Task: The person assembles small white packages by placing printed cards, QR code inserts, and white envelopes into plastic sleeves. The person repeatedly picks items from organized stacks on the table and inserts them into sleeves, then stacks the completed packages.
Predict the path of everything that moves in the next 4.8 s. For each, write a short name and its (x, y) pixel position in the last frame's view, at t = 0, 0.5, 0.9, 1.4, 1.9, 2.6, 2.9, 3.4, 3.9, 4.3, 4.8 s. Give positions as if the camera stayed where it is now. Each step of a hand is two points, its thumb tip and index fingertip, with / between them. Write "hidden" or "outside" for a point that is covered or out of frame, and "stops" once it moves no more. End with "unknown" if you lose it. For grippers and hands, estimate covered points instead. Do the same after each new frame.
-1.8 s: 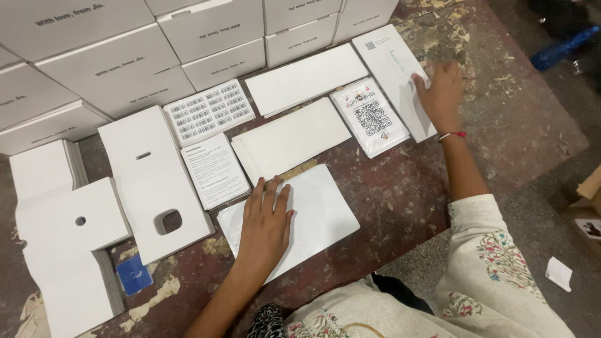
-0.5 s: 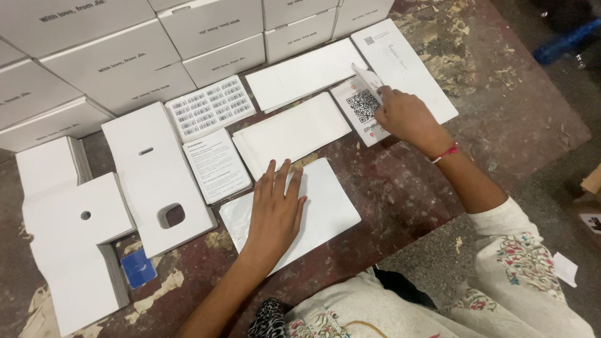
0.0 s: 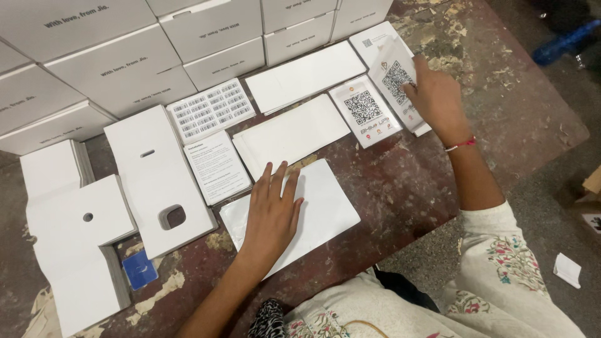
bundle of QR code cards: (398, 84) (389, 93) (398, 74) (402, 74) (368, 103) stops
left hand: (300, 200)/(295, 170) (300, 201)/(295, 170) (305, 197)/(300, 167) (306, 201)/(300, 172) (302, 204)/(297, 177) (301, 205)/(296, 179) (301, 209)/(295, 183) (298, 208)/(293, 183) (294, 210)/(287, 184) (294, 209)/(287, 182) (299, 225)/(283, 195)
right hand: (401, 90)/(412, 68) (392, 93)/(406, 75) (401, 78)/(408, 68) (401, 83)/(412, 68) (372, 109)/(363, 88) (354, 115)/(350, 95) (348, 118)/(351, 95) (346, 118)/(350, 98) (352, 115)/(383, 79) (354, 110)/(384, 79) (333, 154)/(346, 123)

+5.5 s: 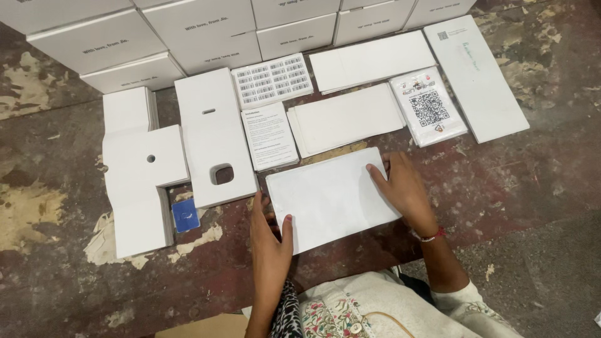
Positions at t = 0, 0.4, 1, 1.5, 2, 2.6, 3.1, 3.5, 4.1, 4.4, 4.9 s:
stack of small blue cards: (185, 215) (185, 215) (185, 215) (185, 215) (185, 215) (185, 215) (180, 219) (182, 220) (184, 237) (211, 234) (231, 235)
left hand: (289, 218)/(255, 195) (299, 218)/(269, 193) (331, 211)/(310, 177) (244, 208)/(197, 181) (153, 215)/(90, 199) (165, 189)/(96, 156) (167, 187)/(105, 159) (170, 188)/(103, 158) (156, 248)/(163, 220) (201, 238)/(216, 222) (230, 239)/(227, 209)
right hand: (370, 168)/(383, 164) (364, 175)/(386, 147) (332, 197)/(337, 163) (278, 205)/(267, 170) (223, 205)/(224, 178) (208, 211)/(203, 175) (182, 233)/(170, 197) (181, 234)/(174, 195) (183, 259)/(154, 224) (205, 257)/(172, 222) (229, 260)/(197, 225)

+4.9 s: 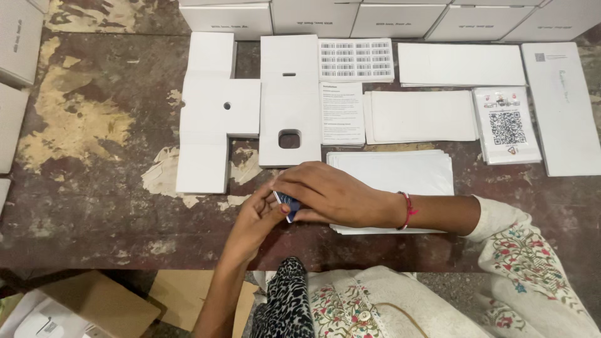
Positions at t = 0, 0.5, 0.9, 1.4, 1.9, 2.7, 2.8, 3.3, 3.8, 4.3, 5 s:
stack of small blue cards: (287, 205) (271, 211) (254, 194) (234, 171) (230, 173) (238, 175) stops
stack of long white envelopes: (461, 65) (461, 65) (461, 65) (461, 65) (461, 65) (461, 65) (461, 65) (461, 65) (461, 65) (441, 60) (434, 66)
left hand: (290, 207)/(288, 179) (235, 219)/(228, 200) (224, 216)/(218, 198) (222, 214)/(224, 204) (232, 208)/(232, 199) (331, 153)/(335, 121) (328, 150)/(333, 122) (321, 144)/(335, 114) (324, 141)/(333, 113) (400, 97)/(411, 52) (399, 88)/(407, 43)
right hand: (293, 227)/(274, 185) (277, 230)/(260, 195) (256, 218)/(243, 177) (238, 189)/(240, 159) (235, 194)/(232, 154) (352, 90)/(341, 79) (346, 94)/(334, 87) (341, 95)/(331, 89) (342, 93)/(333, 83) (470, 84)/(475, 30) (469, 91)/(466, 41)

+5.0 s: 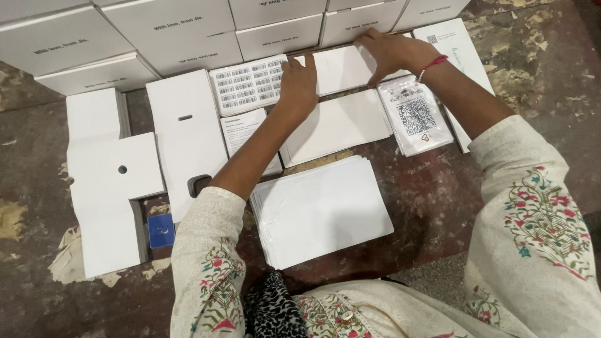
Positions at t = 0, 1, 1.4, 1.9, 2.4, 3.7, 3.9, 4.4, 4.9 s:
stack of long white envelopes: (338, 69) (364, 64) (365, 63) (360, 63) (357, 64) (361, 69) stops
left hand: (310, 98)/(304, 55) (311, 80)/(301, 54) (316, 71)/(306, 54) (314, 82)/(311, 75) (314, 85)/(313, 75) (322, 136)/(320, 104) (317, 149)/(315, 118) (341, 221)/(333, 180) (277, 240)/(244, 214)
right hand: (374, 88)/(358, 41) (427, 48)/(428, 55) (425, 49)/(429, 56) (407, 56)/(422, 50) (405, 55)/(421, 49) (438, 100)/(473, 60) (437, 100)/(472, 62) (444, 97)/(478, 55) (368, 195)/(377, 178)

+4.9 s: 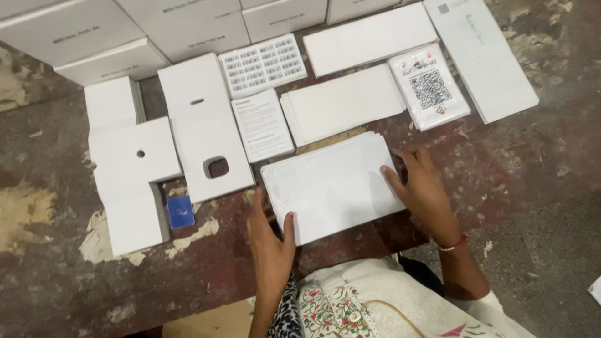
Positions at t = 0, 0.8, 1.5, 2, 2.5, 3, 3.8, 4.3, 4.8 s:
left hand: (291, 216)/(257, 192) (344, 241)/(334, 189) (340, 227)/(331, 191) (340, 226)/(332, 190) (341, 226)/(332, 190) (342, 225)/(332, 190) (324, 159)/(313, 121) (326, 136)/(318, 109) (329, 135)/(318, 109)
right hand: (382, 167)/(391, 150) (331, 167)/(329, 137) (311, 150)/(308, 129) (311, 150)/(307, 123) (310, 152)/(308, 120) (308, 170)/(308, 150) (319, 102)/(312, 76) (326, 95)/(321, 78) (321, 96)/(316, 80)

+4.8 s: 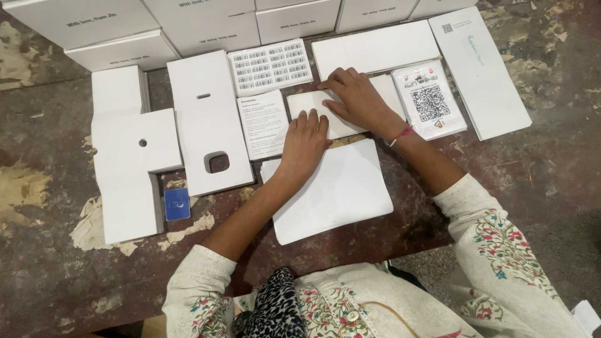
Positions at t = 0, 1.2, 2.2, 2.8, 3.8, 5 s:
bundle of QR code cards: (428, 101) (429, 98) (430, 99) (441, 94) (432, 97) (437, 93)
left hand: (330, 142)/(321, 117) (362, 127)/(368, 108) (399, 136)/(403, 127) (402, 140)/(406, 129) (400, 136)/(417, 120) (436, 145)/(443, 117)
right hand: (325, 104)/(321, 88) (432, 85)/(448, 72) (438, 91)/(460, 87) (450, 86)/(467, 86) (448, 94)/(460, 94) (461, 112)/(511, 76)

